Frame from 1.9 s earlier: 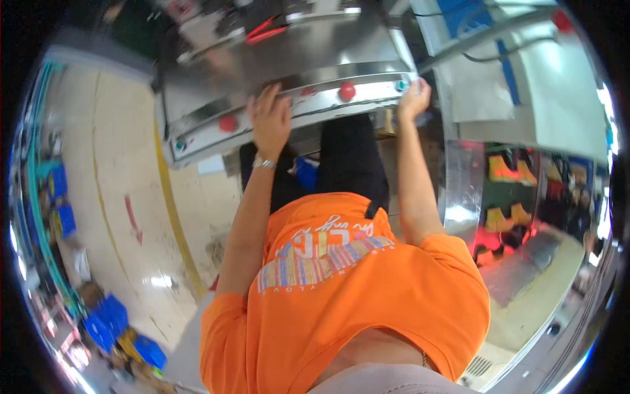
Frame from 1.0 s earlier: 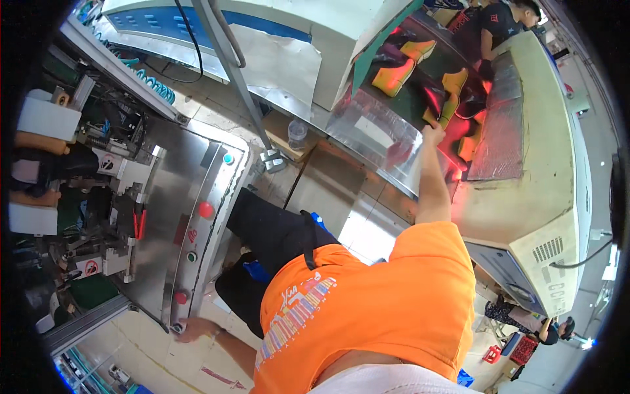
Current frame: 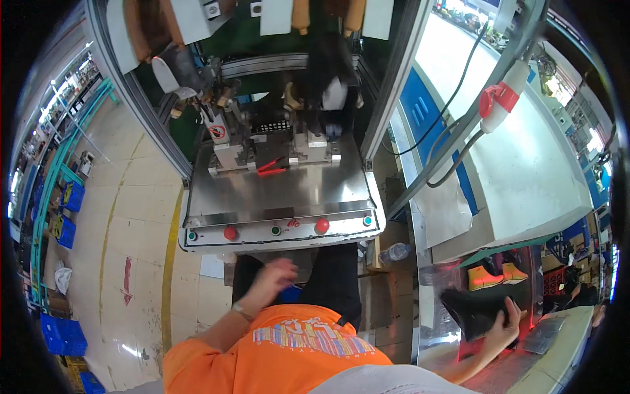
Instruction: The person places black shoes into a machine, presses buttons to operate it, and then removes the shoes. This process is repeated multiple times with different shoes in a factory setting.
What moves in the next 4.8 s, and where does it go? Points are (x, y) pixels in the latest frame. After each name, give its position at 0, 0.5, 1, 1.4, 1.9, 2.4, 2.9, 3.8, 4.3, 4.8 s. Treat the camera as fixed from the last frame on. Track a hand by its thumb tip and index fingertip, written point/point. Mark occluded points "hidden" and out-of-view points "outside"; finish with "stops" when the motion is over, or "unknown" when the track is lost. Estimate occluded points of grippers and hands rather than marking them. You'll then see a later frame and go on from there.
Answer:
black leather boot upper: (476, 311) (230, 219) (208, 209) (183, 173) (182, 89) (196, 87) (172, 96) (175, 75) (173, 75) (162, 89)
left hand: (284, 280)/(291, 272) (239, 214)/(270, 203) (188, 209)/(202, 192) (155, 156)/(163, 147) (161, 82)/(167, 74) (176, 74)/(180, 73) (165, 112)/(164, 90) (184, 132)/(180, 104) (185, 130)/(180, 104) (192, 240)/(177, 236)
right hand: (500, 311)/(507, 297) (306, 290)/(313, 278) (248, 186)/(240, 174) (228, 140)/(224, 133) (204, 68)/(202, 68) (215, 62)/(218, 61) (221, 124)/(221, 130) (232, 112)/(232, 118) (232, 115)/(232, 119) (319, 161)/(314, 161)

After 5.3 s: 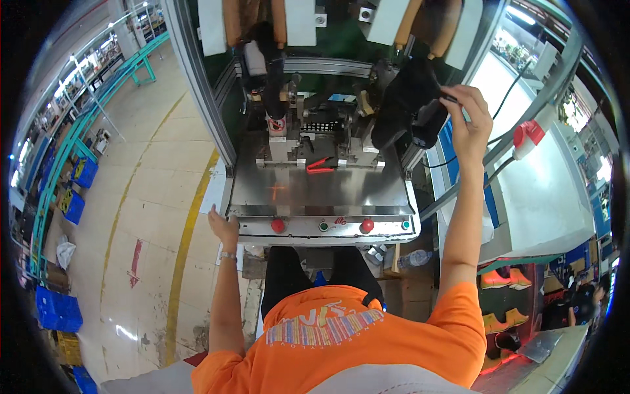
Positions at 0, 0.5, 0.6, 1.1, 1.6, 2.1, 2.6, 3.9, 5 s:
black leather boot upper: (411, 101) (420, 172) (410, 205) (404, 236) (503, 296) (525, 287) (525, 287) (525, 287) hidden
black leather boot upper: hidden hidden hidden hidden hidden hidden hidden (491, 337) (429, 244)
left hand: (232, 216)/(214, 207) (397, 257)/(382, 204) (414, 249)/(385, 197) (393, 227)/(394, 221) (365, 254)/(365, 253) (349, 237)/(350, 225) (354, 224)/(354, 210) (347, 222)/(351, 209) (414, 273)/(418, 260)
right hand: (448, 106)/(449, 92) (454, 202)/(462, 184) (437, 209)/(441, 188) (416, 270)/(415, 259) (508, 297)/(508, 301) (453, 251)/(455, 245) (408, 215)/(410, 215) (447, 296)/(453, 294) (459, 298)/(454, 264)

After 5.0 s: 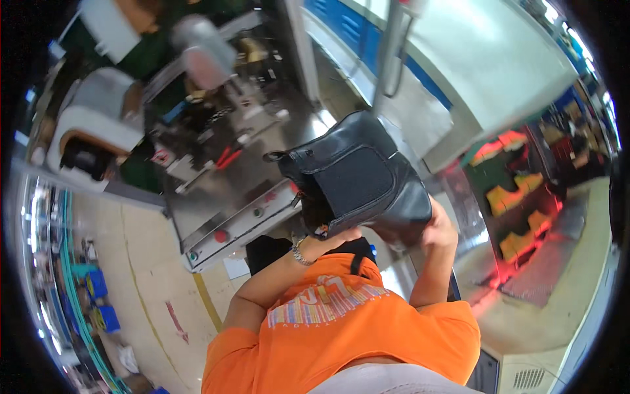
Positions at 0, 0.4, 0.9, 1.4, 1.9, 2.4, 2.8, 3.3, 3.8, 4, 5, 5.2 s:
black leather boot upper: (89, 158) (89, 158) (89, 158) (89, 158) (89, 158) (89, 158) (89, 158) (89, 158) (89, 158) (89, 158) (101, 147) (94, 168)
black leather boot upper: (359, 179) (267, 170) (198, 57) (228, 71) (203, 62) (207, 57) (205, 58) (209, 53) (199, 47) stops
left hand: (355, 224)/(359, 202) (293, 205)/(262, 144) (169, 64)/(167, 62) (203, 86)/(202, 86) (257, 128)/(231, 85) (260, 128)/(251, 90) (256, 139)/(250, 97) (260, 133)/(249, 95) (241, 215)/(238, 203) (252, 222)/(252, 213) (66, 158)/(61, 152) (55, 165)/(52, 162)
right hand: (423, 236)/(404, 189) (326, 128)/(292, 114) (246, 13)/(241, 14) (271, 60)/(254, 69) (270, 98)/(244, 106) (262, 100)/(242, 103) (257, 104)/(240, 104) (252, 109)/(240, 105) (350, 154)/(358, 135) (350, 157)/(358, 135) (357, 154)/(358, 144) (332, 163)/(330, 153)

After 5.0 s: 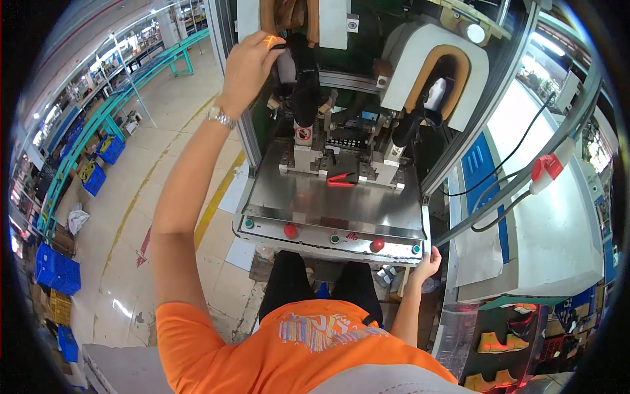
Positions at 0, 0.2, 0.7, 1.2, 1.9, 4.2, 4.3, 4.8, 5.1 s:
black leather boot upper: (300, 81) (296, 89) (431, 239) (512, 325) (503, 316) stops
left hand: (276, 51)/(278, 41) (288, 46)/(287, 40) (476, 209)/(477, 198) (479, 253)/(492, 228) (365, 233)/(370, 217) (366, 238)/(364, 226) (366, 238)/(364, 226) (362, 239)/(357, 228) (362, 239)/(358, 228)
right hand: (426, 253)/(432, 247) (415, 247)/(419, 239) (412, 256)/(439, 226) (528, 336)/(525, 329) (431, 266)/(432, 264) (350, 239)/(361, 220) (349, 240)/(359, 220) stops

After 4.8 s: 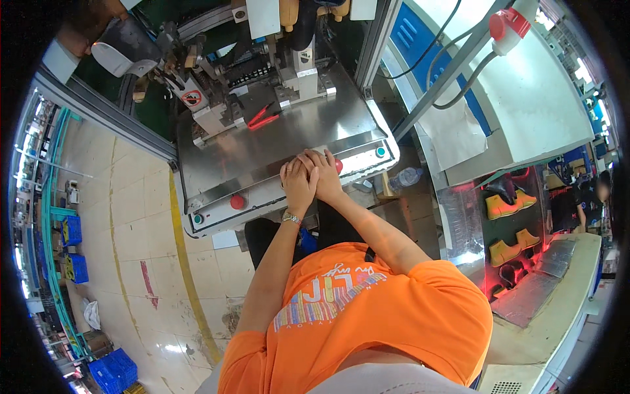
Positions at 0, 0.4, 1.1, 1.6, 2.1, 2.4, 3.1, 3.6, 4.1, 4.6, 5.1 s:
black leather boot upper: (305, 22) (305, 22) (305, 22) (305, 22) (305, 22) (305, 22) (305, 22) (305, 22) (305, 22) (305, 22) (352, 8)
black leather boot upper: hidden hidden hidden hidden hidden (502, 229) (502, 229) (523, 223) (373, 176) (179, 157) (210, 193)
left hand: (316, 169)/(305, 158) (316, 169)/(306, 158) (317, 169)/(306, 159) (316, 169)/(306, 157) (313, 168)/(302, 159) (305, 166)/(305, 156) (299, 170)/(302, 160) (383, 194)/(390, 185) (315, 158)/(339, 153) (157, 187)/(161, 175) (181, 201)/(179, 184)
right hand: (305, 174)/(303, 155) (303, 174)/(302, 156) (304, 174)/(303, 156) (304, 174)/(303, 155) (300, 177)/(300, 157) (363, 194)/(364, 180) (478, 211)/(488, 220) (539, 240)/(545, 228) (443, 236)/(436, 241) (414, 42)/(420, 15) (424, 23)/(422, 5)

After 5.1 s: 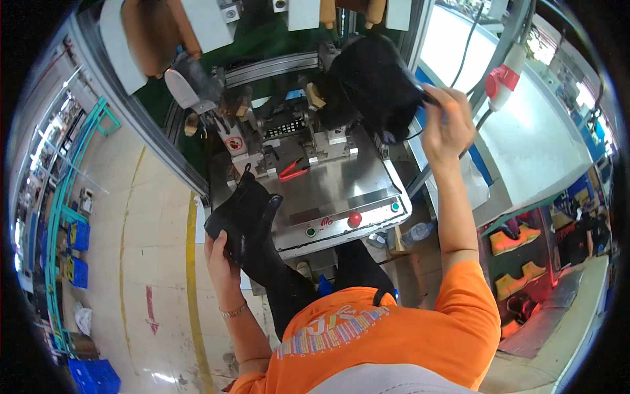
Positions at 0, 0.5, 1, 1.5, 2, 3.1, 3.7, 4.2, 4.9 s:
black leather boot upper: (379, 87) (463, 261) (535, 279) (536, 245) hidden hidden hidden hidden hidden
black leather boot upper: (248, 229) (269, 218) (299, 217) (337, 222) (362, 223) (210, 98) (223, 94) (209, 97) (210, 84)
left hand: (223, 231)/(220, 216) (242, 210)/(243, 200) (284, 199)/(268, 195) (318, 198)/(321, 196) (330, 196)/(339, 186) (178, 88)/(182, 81) (170, 108)/(161, 93) (188, 123)/(191, 107) (211, 133)/(207, 110)
right hand: (430, 101)/(429, 88) (500, 243)/(501, 234) (568, 248)/(572, 250) (506, 228)/(506, 221) (378, 180)/(361, 172) (219, 62)/(218, 59) (249, 84)/(248, 91) (243, 125)/(240, 130) (246, 117)/(245, 124)

